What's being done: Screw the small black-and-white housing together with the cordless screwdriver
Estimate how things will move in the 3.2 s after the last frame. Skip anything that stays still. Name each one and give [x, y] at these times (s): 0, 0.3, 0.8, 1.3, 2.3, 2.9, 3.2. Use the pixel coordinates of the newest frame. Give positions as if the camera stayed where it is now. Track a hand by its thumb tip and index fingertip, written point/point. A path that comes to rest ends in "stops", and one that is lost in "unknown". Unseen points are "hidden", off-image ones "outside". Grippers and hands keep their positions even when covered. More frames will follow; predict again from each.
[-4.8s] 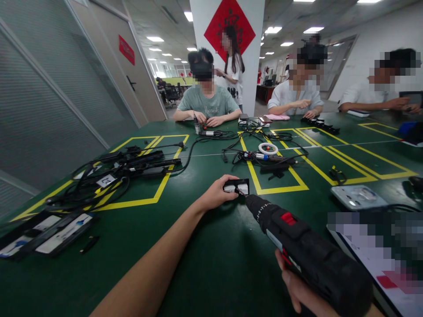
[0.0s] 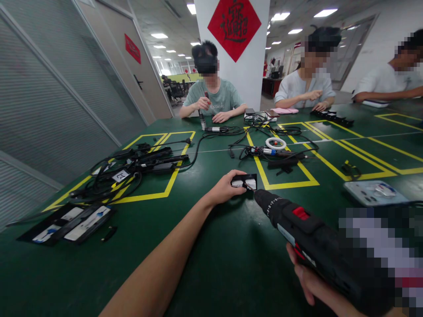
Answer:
right hand: [287, 267]/[288, 274] [289, 268]/[289, 271] [288, 271]/[289, 268] [291, 270]/[286, 261] [292, 258]/[293, 269] [293, 265]/[294, 271] [294, 266]/[286, 254]

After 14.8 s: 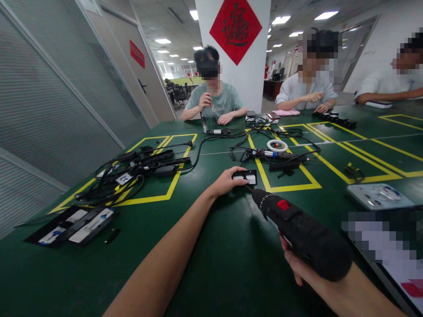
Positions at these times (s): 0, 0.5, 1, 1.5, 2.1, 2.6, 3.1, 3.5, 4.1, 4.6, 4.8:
right hand: [285, 249]/[276, 244] [289, 246]/[279, 231] [285, 247]/[279, 243] [285, 253]/[278, 244] [285, 249]/[279, 241] [287, 248]/[278, 240] [288, 246]/[277, 239] [287, 246]/[279, 243] [286, 247]/[276, 242] [286, 254]/[277, 239] [289, 247]/[278, 238]

